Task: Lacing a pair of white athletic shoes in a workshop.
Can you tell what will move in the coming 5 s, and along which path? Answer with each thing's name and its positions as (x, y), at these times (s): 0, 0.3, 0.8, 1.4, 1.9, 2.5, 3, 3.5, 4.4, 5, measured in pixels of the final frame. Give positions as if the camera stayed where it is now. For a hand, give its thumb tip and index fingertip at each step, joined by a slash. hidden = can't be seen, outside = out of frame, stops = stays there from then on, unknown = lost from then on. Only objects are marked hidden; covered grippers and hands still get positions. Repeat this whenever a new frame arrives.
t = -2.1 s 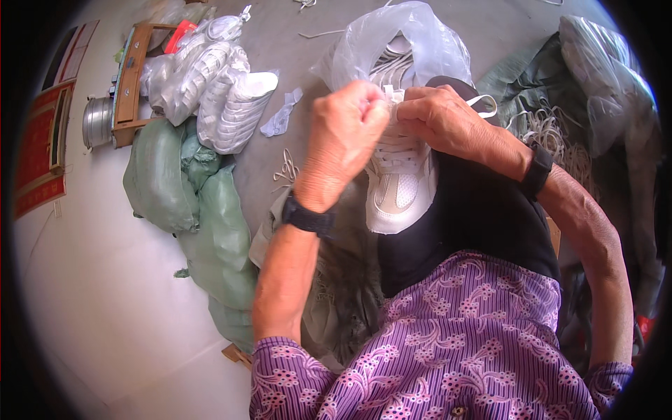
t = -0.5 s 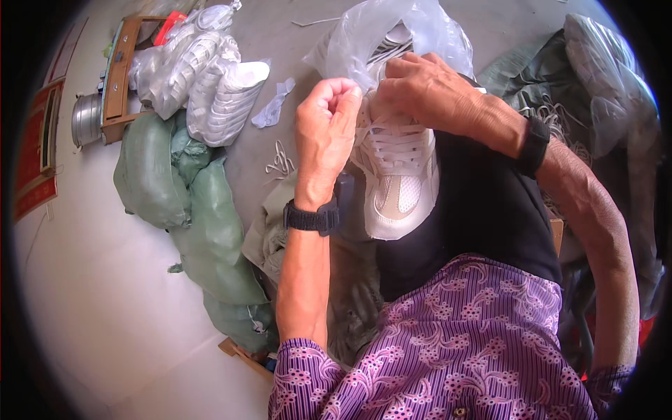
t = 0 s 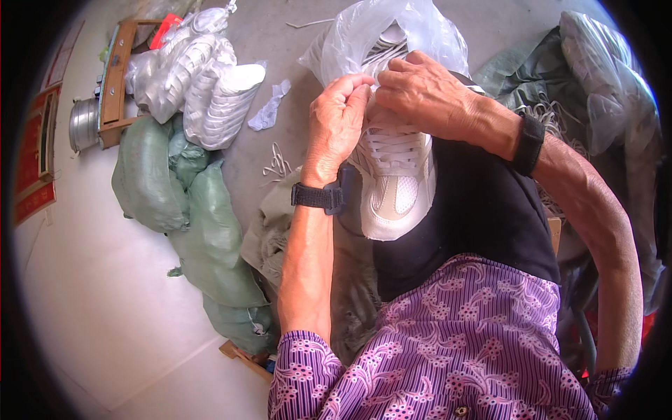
white shoelace: (388, 136) (403, 108) (423, 95) (440, 128) (440, 109) (428, 117) (402, 118) (367, 127) (373, 136) (382, 128)
left hand: (364, 88)/(367, 82) (364, 90)/(367, 86) (418, 85)/(417, 87) (434, 123)/(429, 119) (432, 113)/(422, 118) (411, 92)/(402, 93) (336, 85)/(342, 77) (269, 120)/(283, 116) (208, 203)/(209, 194) (329, 121)/(339, 123)
right hand: (398, 109)/(384, 100) (489, 39)/(487, 33) (492, 45)/(490, 62) (598, 91)/(584, 69) (617, 122)/(609, 95) (592, 109)/(577, 89) (459, 90)/(446, 80) (441, 108)/(446, 106) (448, 119)/(452, 115) (436, 113)/(439, 110)

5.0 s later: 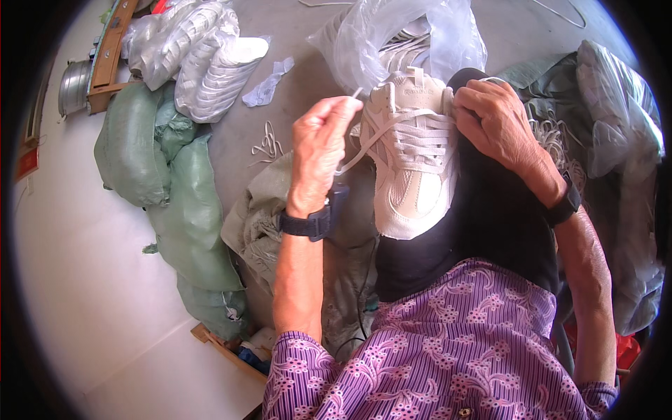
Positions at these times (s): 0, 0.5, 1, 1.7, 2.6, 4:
white shoelace: (404, 118) (408, 118) (415, 120) (420, 120) (417, 135) (422, 136)
left hand: (350, 102)/(357, 106) (377, 110)/(377, 124) (381, 104)/(379, 114) (386, 102)/(386, 115) (373, 101)/(382, 122) (383, 111)/(380, 128)
right hand: (463, 112)/(466, 110) (464, 111)/(466, 109) (465, 111)/(467, 109) (468, 111)/(467, 106) (412, 96)/(403, 93) (403, 104)/(399, 103)

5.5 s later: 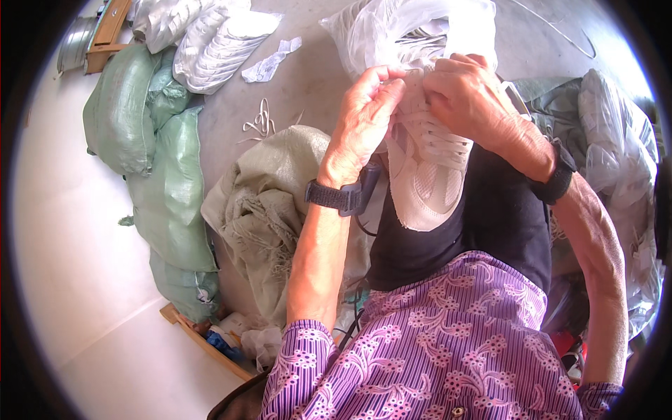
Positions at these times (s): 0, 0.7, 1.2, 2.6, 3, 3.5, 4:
white shoelace: (436, 134) (443, 98) stops
left hand: (404, 84)/(405, 79) (370, 66)/(376, 48) (371, 69)/(375, 48) (388, 75)/(387, 83) (383, 76)/(384, 81) (395, 88)/(397, 83) (392, 91)/(394, 89)
right hand: (438, 96)/(435, 90) (547, 114)/(545, 111) (541, 122)/(540, 119) (513, 109)/(512, 102) (507, 103)/(509, 98) (518, 100)/(521, 97) (523, 104)/(523, 100)

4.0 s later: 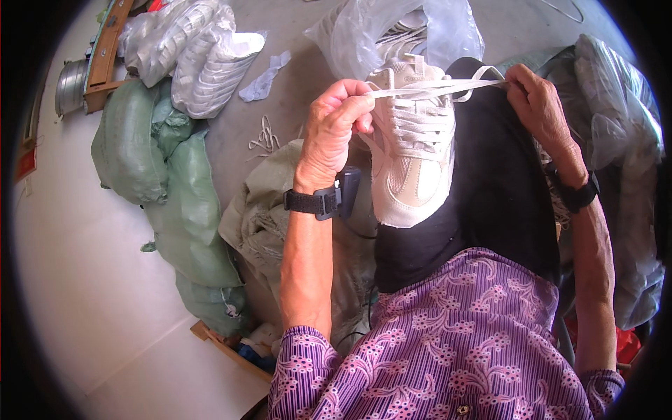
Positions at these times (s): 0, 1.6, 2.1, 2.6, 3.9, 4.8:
white shoelace: (420, 92) (440, 100) (437, 104) (437, 104) (416, 94) (455, 95)
left hand: (368, 98)/(371, 94) (439, 82)/(433, 95) (436, 86)/(430, 106) (439, 85)/(434, 107) (393, 65)/(381, 72) (467, 128)/(457, 127)
right hand: (511, 85)/(511, 80) (477, 101)/(481, 102) (464, 106)/(469, 108) (463, 104)/(465, 104) (449, 87)/(448, 78) (532, 16)/(529, 35)

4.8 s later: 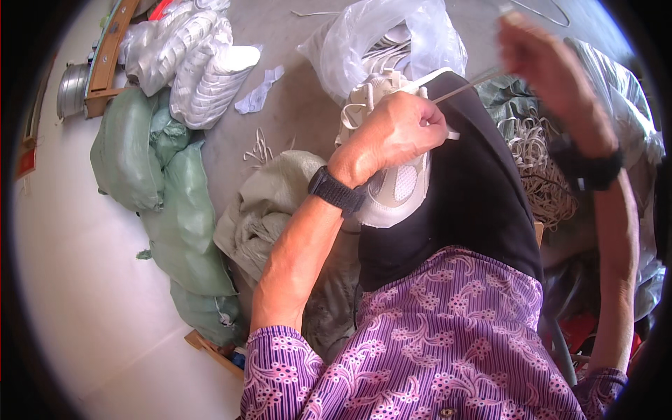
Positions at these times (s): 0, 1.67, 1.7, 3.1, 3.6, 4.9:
white shoelace: (433, 101) (423, 115) (424, 114) (398, 126) (390, 101) (391, 109)
left hand: (445, 132)/(436, 132) (418, 75)/(408, 72) (420, 77)/(410, 75) (301, 78)/(324, 75) (277, 99)/(299, 91) (311, 75)/(329, 83)
right hand: (507, 18)/(505, 37) (449, 84)/(447, 71) (452, 88)/(449, 73) (516, 99)/(511, 99) (541, 67)/(524, 63) (447, 99)/(445, 97)

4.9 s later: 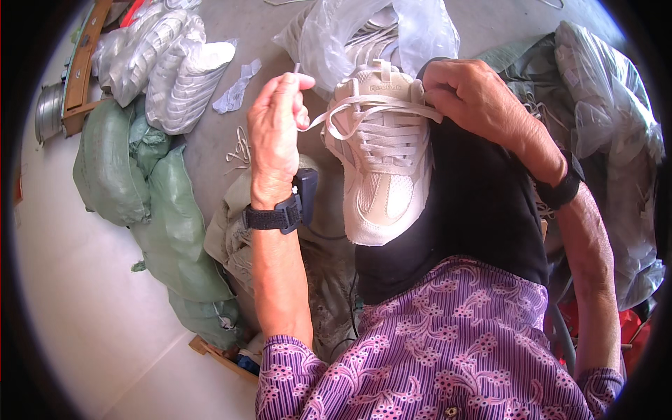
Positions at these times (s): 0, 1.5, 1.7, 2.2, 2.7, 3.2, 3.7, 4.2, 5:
white shoelace: (378, 107) (383, 104) (378, 104) (373, 112) (373, 115) (376, 116) (387, 100) (386, 102) (411, 107)
left hand: (287, 76)/(307, 82) (349, 86)/(335, 103) (332, 86)/(337, 107) (333, 91)/(346, 104) (341, 94)/(353, 104) (343, 91)/(348, 117) (341, 81)/(347, 83) (327, 86)/(333, 87) (404, 84)/(401, 82)
right hand: (439, 93)/(437, 90) (431, 93)/(434, 91) (411, 75)/(408, 68) (369, 86)/(364, 79) (366, 88)/(353, 81) (364, 93)/(358, 92) (449, 56)/(447, 54) (447, 77)/(443, 73) (438, 97)/(443, 91)

